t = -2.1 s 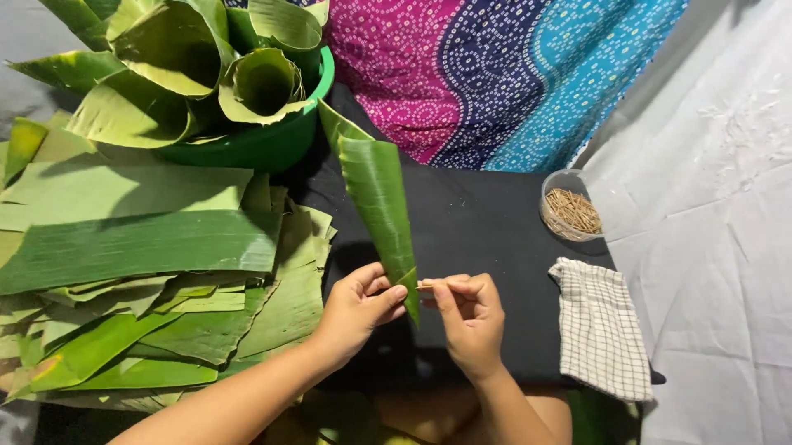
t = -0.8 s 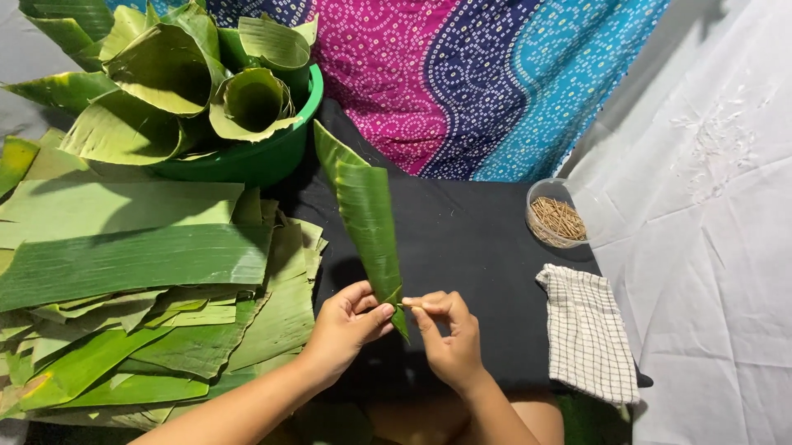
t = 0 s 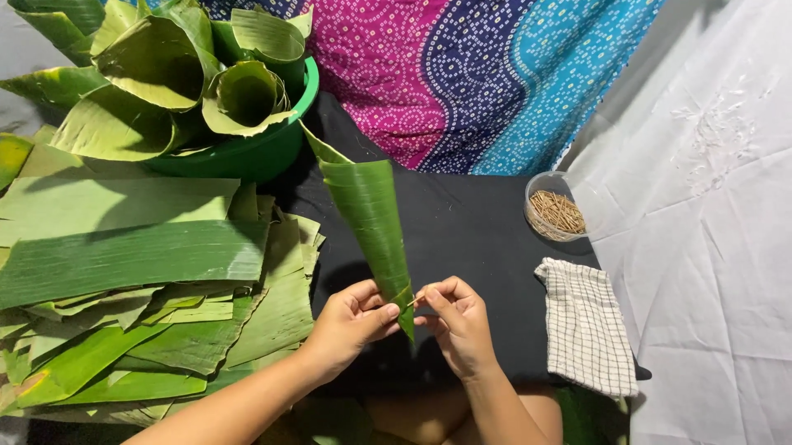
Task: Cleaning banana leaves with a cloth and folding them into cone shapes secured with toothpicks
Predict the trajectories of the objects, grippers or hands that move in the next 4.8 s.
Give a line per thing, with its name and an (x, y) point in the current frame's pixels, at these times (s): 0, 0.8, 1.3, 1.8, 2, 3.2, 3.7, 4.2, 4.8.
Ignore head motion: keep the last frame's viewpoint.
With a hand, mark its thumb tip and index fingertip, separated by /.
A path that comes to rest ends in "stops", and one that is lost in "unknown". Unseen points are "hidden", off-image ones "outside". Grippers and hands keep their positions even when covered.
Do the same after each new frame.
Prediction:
banana leaf cone: (374, 227) (373, 231) (372, 236) (381, 233) (389, 237) (427, 229) (468, 258) (458, 255) (438, 281)
left hand: (393, 313)/(403, 289) (392, 316)/(400, 298) (392, 320)/(399, 301) (390, 310)/(403, 295) (399, 321)/(402, 297) (392, 310)/(406, 287) (404, 340)/(399, 283) (386, 317)/(403, 299) (344, 268)/(343, 248)
right hand: (432, 293)/(432, 296) (424, 303)/(432, 308) (422, 310)/(433, 312) (416, 314)/(420, 312) (410, 319)/(412, 315) (453, 287)/(466, 250) (435, 279)/(468, 260) (459, 281)/(540, 239) (471, 286)/(474, 272)

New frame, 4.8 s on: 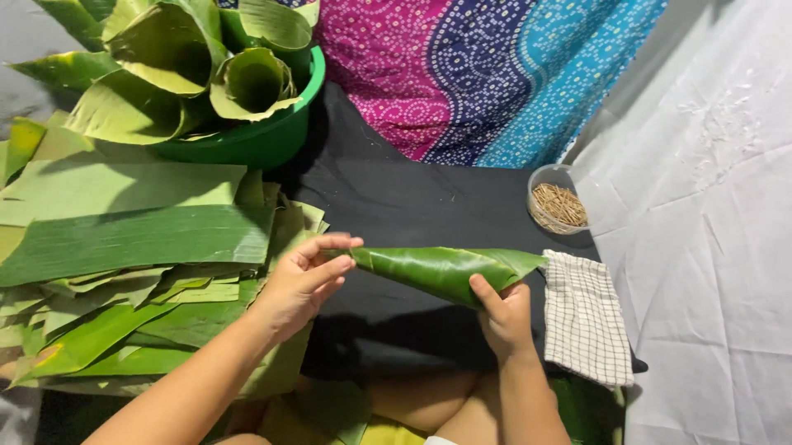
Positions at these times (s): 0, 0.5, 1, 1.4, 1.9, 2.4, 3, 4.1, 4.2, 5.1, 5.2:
banana leaf cone: (443, 272) (390, 280) (385, 290) (324, 35) (237, 4) (215, 36) (215, 36) hidden hidden hidden hidden
green plastic basin of leaf cones: (217, 109) (217, 109) (217, 109) (217, 109) (217, 109) (217, 109) (248, 101) (238, 111) (238, 111) (217, 100) (217, 100)
left hand: (350, 258)/(349, 239) (303, 238)/(332, 238) (315, 256)/(312, 237) (336, 116)/(282, 9) (236, 8)/(235, 12) (235, 86)/(255, 96) (228, 154)/(214, 171) (193, 157)/(189, 179) (198, 153)/(188, 173) (184, 176)/(201, 196) (235, 255)/(224, 229)
right hand: (475, 278)/(478, 265) (475, 272)/(437, 269) (425, 292)/(388, 255) (381, 65)/(358, 30) (275, 18)/(282, 31) (338, 60)/(339, 53) (329, 111)/(338, 108) (366, 98)/(360, 114) (340, 102)/(341, 108) (329, 166)/(329, 165) (332, 203)/(330, 200)

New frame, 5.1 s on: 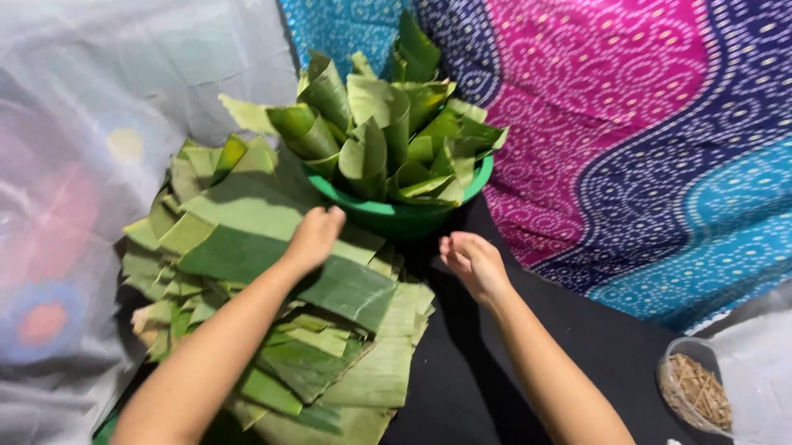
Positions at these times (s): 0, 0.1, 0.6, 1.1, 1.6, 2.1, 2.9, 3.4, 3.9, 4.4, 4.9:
bunch of banana leaf pieces: (291, 303) (291, 303) (291, 303) (295, 301) (301, 287) (313, 232) (312, 226) (308, 276) (297, 300) stops
rectangular banana leaf piece: hidden hidden hidden hidden hidden hidden (337, 281) (345, 328) (416, 379) (533, 376) (536, 400)
left hand: (336, 210)/(338, 228) (349, 291)/(347, 263) (318, 424)/(358, 310) (321, 393)/(340, 282) (303, 315)/(314, 285) (292, 250)/(296, 225) (288, 245)/(289, 250) (298, 291)/(313, 272) (352, 397)/(375, 371) (404, 396)/(409, 391) (431, 397)/(441, 373)
right hand: (455, 238)/(453, 237) (445, 273)/(443, 268) (406, 343)/(432, 309) (383, 290)/(385, 268) (455, 296)/(463, 276) (383, 306)/(381, 286) (300, 297)/(312, 290) (353, 313)/(345, 310) (459, 365)/(460, 369) outside outside

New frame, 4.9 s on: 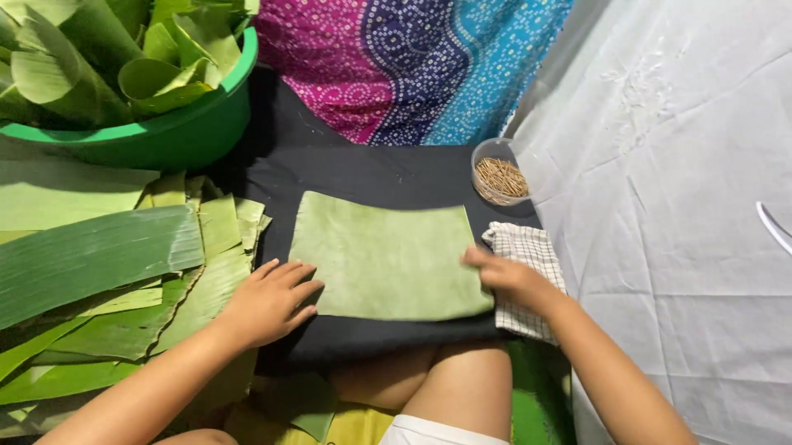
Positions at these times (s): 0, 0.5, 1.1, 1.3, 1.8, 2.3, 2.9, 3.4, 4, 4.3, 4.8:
white checkered cloth: (526, 274) (539, 271) (332, 277) (380, 256) (364, 274) (469, 251) (529, 262) (529, 262) (528, 244) (425, 283) (395, 290)
left hand: (314, 309)/(317, 285) (323, 312)/(322, 279) (306, 331)/(302, 292) (318, 328)/(302, 281) (315, 321)/(303, 275) (315, 327)/(301, 280) (307, 314)/(317, 303) (248, 230)/(258, 218) (307, 327)/(292, 273) (310, 329)/(293, 273) (314, 333)/(296, 277)
right hand: (483, 279)/(482, 273) (545, 242)/(545, 241) (312, 292)/(303, 259) (359, 271)/(361, 230) (355, 270)/(351, 243) (463, 251)/(461, 223) (477, 301)/(471, 270) (523, 230)/(522, 223) (516, 246)/(520, 235) (436, 251)/(430, 234) (371, 275)/(371, 256)

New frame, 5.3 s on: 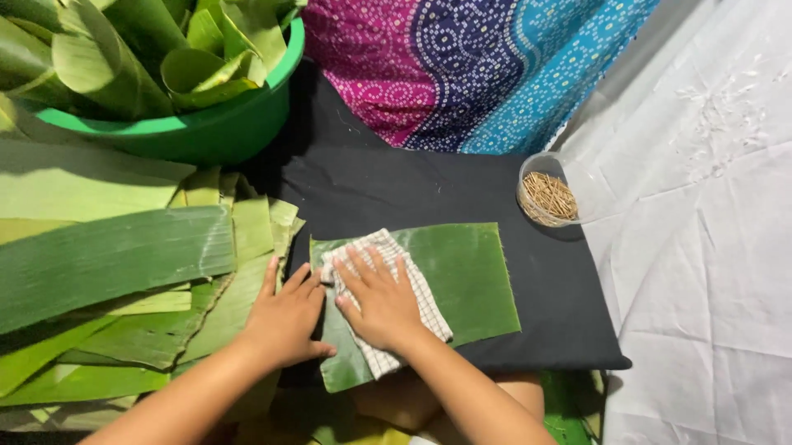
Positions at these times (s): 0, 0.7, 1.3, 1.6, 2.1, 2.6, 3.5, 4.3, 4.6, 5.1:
rectangular banana leaf piece: (418, 290) (418, 290) (418, 290) (408, 281) (409, 294) (393, 304) (397, 309) (433, 345) (427, 325) (417, 292)
white checkered cloth: (385, 299) (374, 323) (573, 299) (585, 325) stops
left hand: (331, 353)/(317, 292) (328, 353)/(311, 289) (325, 396)/(360, 328) (312, 339)/(351, 313) (314, 262)/(308, 255) (334, 331)/(336, 314) (349, 291)/(370, 290) (391, 377)/(370, 379) (384, 319)/(437, 349) (388, 313)/(391, 334)
right hand: (339, 299)/(339, 261) (321, 308)/(324, 269) (546, 262)/(547, 238) (490, 349)/(469, 301) (492, 241)/(499, 232) (495, 249)/(475, 252) (443, 343)/(464, 362) (496, 356)/(473, 349) (489, 316)/(487, 311) (465, 242)/(443, 245)

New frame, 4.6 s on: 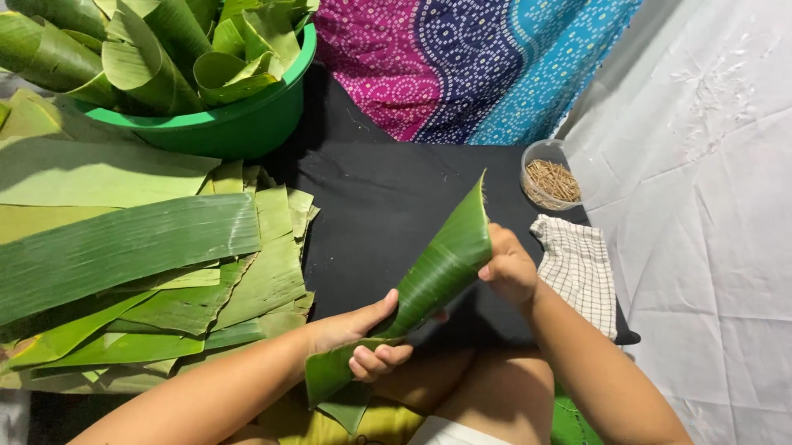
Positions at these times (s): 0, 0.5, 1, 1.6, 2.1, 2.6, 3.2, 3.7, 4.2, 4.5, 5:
rectangular banana leaf piece: (431, 282) (420, 253) (429, 252) (395, 211) (378, 205) (383, 199) (424, 222) (422, 236) (461, 226) (472, 227) (466, 215)
left hand: (392, 287)/(442, 314) (395, 282)/(399, 304) (412, 294)/(415, 300) (357, 238)/(410, 262) (372, 258)/(393, 269) (395, 332)/(398, 265) (385, 333)/(412, 298) (394, 339)/(411, 304) (383, 310)/(400, 311) (382, 295)/(404, 312) (375, 308)/(394, 311)
right hand: (488, 278)/(486, 275) (463, 209)/(443, 216) (485, 176)/(460, 193) (436, 235)/(499, 182) (372, 337)/(370, 304) (383, 314)/(394, 308) (458, 154)/(451, 123) (452, 182)/(440, 163) (522, 158)/(516, 152) (566, 172)/(536, 144) (533, 177)/(529, 150)

